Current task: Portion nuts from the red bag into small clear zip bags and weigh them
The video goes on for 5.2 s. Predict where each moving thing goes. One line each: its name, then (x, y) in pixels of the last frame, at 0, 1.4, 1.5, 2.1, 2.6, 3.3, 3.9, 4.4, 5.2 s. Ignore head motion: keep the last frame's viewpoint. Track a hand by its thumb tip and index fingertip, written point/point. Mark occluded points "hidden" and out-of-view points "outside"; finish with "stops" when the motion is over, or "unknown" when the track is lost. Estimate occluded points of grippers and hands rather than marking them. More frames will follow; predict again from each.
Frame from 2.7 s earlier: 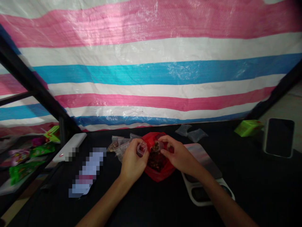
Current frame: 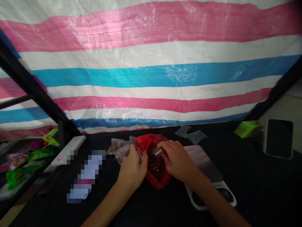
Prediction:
red plastic bag of nuts: (155, 162) (152, 159) (151, 159) (153, 162) (153, 162) (153, 162) (155, 154) (159, 159) (157, 158)
small clear scoop cup: (158, 152) (155, 159) (153, 160) (154, 147) (149, 156) (159, 152) (159, 159) (161, 154) (158, 156)
small clear zip bag: (140, 154) (135, 153) (133, 152) (142, 154) (143, 158) (139, 156) (136, 169) (136, 165) (139, 164)
left hand: (145, 152)/(141, 151) (146, 148)/(141, 148) (145, 147)/(141, 148) (147, 151)/(145, 151) (150, 158)/(149, 154) (147, 152)/(141, 152) (148, 160)/(147, 160) (148, 154)/(143, 152) (146, 156)/(143, 151)
right hand: (165, 155)/(158, 151) (160, 164)/(151, 159) (159, 165)/(151, 160) (158, 152)/(153, 143) (154, 160)/(148, 152) (162, 147)/(160, 150) (160, 154)/(163, 158) (165, 157)/(161, 153) (164, 162)/(155, 153)

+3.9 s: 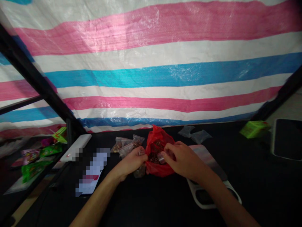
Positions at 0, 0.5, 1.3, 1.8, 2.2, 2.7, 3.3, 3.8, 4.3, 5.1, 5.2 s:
red plastic bag of nuts: (159, 152) (162, 157) (160, 156) (160, 156) (160, 156) (163, 162) (163, 162) (163, 162) (161, 159) (165, 158) (165, 158)
small clear scoop cup: (162, 157) (164, 153) (161, 155) (161, 155) (160, 155) (159, 148) (152, 155) (159, 147) (161, 156) (166, 153) (164, 153)
small clear zip bag: (140, 166) (140, 163) (143, 162) (142, 160) (143, 159) (143, 151) (147, 158) (148, 155) (143, 158) (146, 162) (146, 162)
left hand: (151, 158)/(151, 158) (152, 153)/(147, 151) (149, 155)/(146, 150) (149, 152)/(147, 148) (150, 152)/(147, 148) (153, 149)/(148, 148) (156, 159)/(155, 153) (156, 153)/(153, 151) (152, 149)/(147, 150) (154, 154)/(151, 152) (153, 154)/(150, 151)
right hand: (163, 153)/(167, 157) (168, 155)/(164, 152) (167, 160)/(158, 151) (165, 159)/(159, 153) (163, 161)/(158, 154) (163, 154)/(159, 146) (158, 160)/(149, 149) (163, 150)/(158, 146) (165, 159)/(160, 155) (170, 156)/(165, 150) (169, 156)/(164, 151)

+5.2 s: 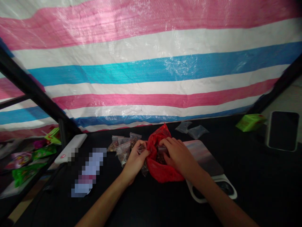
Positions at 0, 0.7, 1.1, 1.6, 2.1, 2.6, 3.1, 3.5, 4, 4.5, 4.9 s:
red plastic bag of nuts: (161, 156) (159, 159) (159, 158) (161, 163) stops
small clear scoop cup: (162, 150) (161, 152) (160, 151) (153, 146) (150, 147) (154, 145) (156, 149) (157, 152) stops
small clear zip bag: (143, 160) (141, 159) (140, 157) (145, 152) (144, 154) (138, 150) (146, 152) (146, 154) (147, 160) (148, 158) (148, 158)
left hand: (150, 151)/(147, 149) (148, 153)/(146, 148) (147, 151)/(144, 146) (149, 151)/(148, 145) (152, 151)/(151, 146) (146, 150)/(141, 140) (154, 155)/(146, 138) (147, 155)/(152, 145) (147, 162)/(155, 147) (148, 162)/(156, 147) (147, 162)/(157, 149)
right hand: (166, 152)/(161, 148) (165, 155)/(160, 151) (163, 154)/(158, 148) (155, 150)/(151, 138) (157, 150)/(149, 143) (158, 149)/(155, 138) (157, 152)/(152, 152) (166, 142)/(160, 144) (166, 143)/(160, 146) stops

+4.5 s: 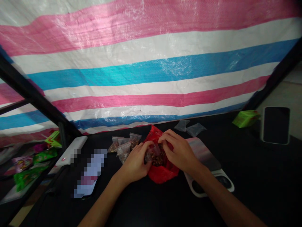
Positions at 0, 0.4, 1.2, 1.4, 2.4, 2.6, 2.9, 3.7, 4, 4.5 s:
red plastic bag of nuts: (160, 158) (160, 158) (160, 158) (160, 158) (160, 158) (160, 158) (160, 158) (165, 163) (164, 161) (163, 161)
small clear zip bag: (148, 156) (149, 156) (148, 155) (152, 153) (197, 156) (200, 157) (200, 157) (193, 154) (184, 148) (180, 151)
left hand: (149, 160)/(155, 145) (148, 160)/(157, 148) (152, 163)/(152, 141) (157, 158)/(152, 140) (148, 151)/(152, 144) (146, 148)/(149, 142) (145, 147)/(148, 141) (149, 153)/(153, 157) (146, 152)/(151, 156) (145, 153)/(151, 156)
right hand: (165, 142)/(159, 144) (165, 142)/(160, 145) (155, 156)/(152, 158) (158, 152)/(156, 154) (190, 140)/(187, 136) (196, 132)/(192, 130) (207, 126)/(201, 126) (189, 157)/(191, 145) (180, 153)/(175, 141) (176, 154)/(171, 144)

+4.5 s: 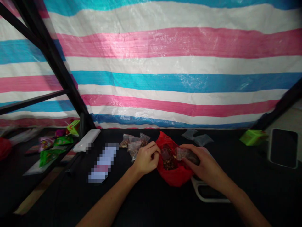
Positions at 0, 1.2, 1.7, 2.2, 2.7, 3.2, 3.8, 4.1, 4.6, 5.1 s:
small clear zip bag: (188, 156) (206, 161) (205, 161) (205, 161) (208, 160) (180, 153) (182, 155) (184, 154) (185, 154) (203, 158)
left hand: (155, 152)/(160, 156) (177, 157)/(180, 155) (200, 145)/(198, 147) (198, 142)/(196, 143) (168, 141)/(169, 144) (154, 153)/(159, 156) (163, 163)/(165, 163) (167, 158)/(167, 158) (171, 158)/(173, 158) (165, 156)/(169, 159)
right hand: (185, 158)/(180, 148) (207, 161)/(205, 152) (231, 153)/(226, 151) (230, 152)/(223, 151) (203, 161)/(201, 152) (179, 156)/(170, 149) (180, 156)/(172, 147) (181, 153)/(172, 145) (183, 155)/(175, 147) (205, 148)/(200, 138)

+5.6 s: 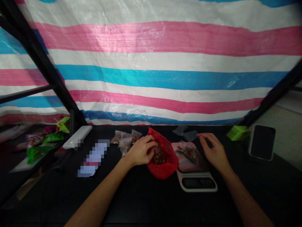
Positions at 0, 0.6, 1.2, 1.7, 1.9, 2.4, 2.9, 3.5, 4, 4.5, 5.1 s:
small clear zip bag: (189, 153) (189, 153) (185, 140) (159, 148) (160, 149) (160, 150) (160, 150) (162, 152) (163, 152) (133, 134) hidden
left hand: (153, 150)/(159, 148) (151, 143)/(157, 141) (156, 144)/(158, 139) (156, 140)/(159, 138) (157, 142)/(160, 141) (155, 141)/(157, 142) (155, 141)/(158, 142) (158, 144)/(161, 143) (162, 146)/(162, 149) (130, 127)/(132, 130) (125, 128)/(127, 126)
right hand: (200, 137)/(197, 137) (188, 149)/(185, 140) (188, 137)/(188, 128) (166, 143)/(165, 139) (167, 140)/(165, 139) (166, 142)/(165, 145) (164, 143)/(163, 145) (166, 143)/(164, 144) (164, 145)/(163, 147) (177, 133)/(173, 131) (182, 136)/(178, 137)

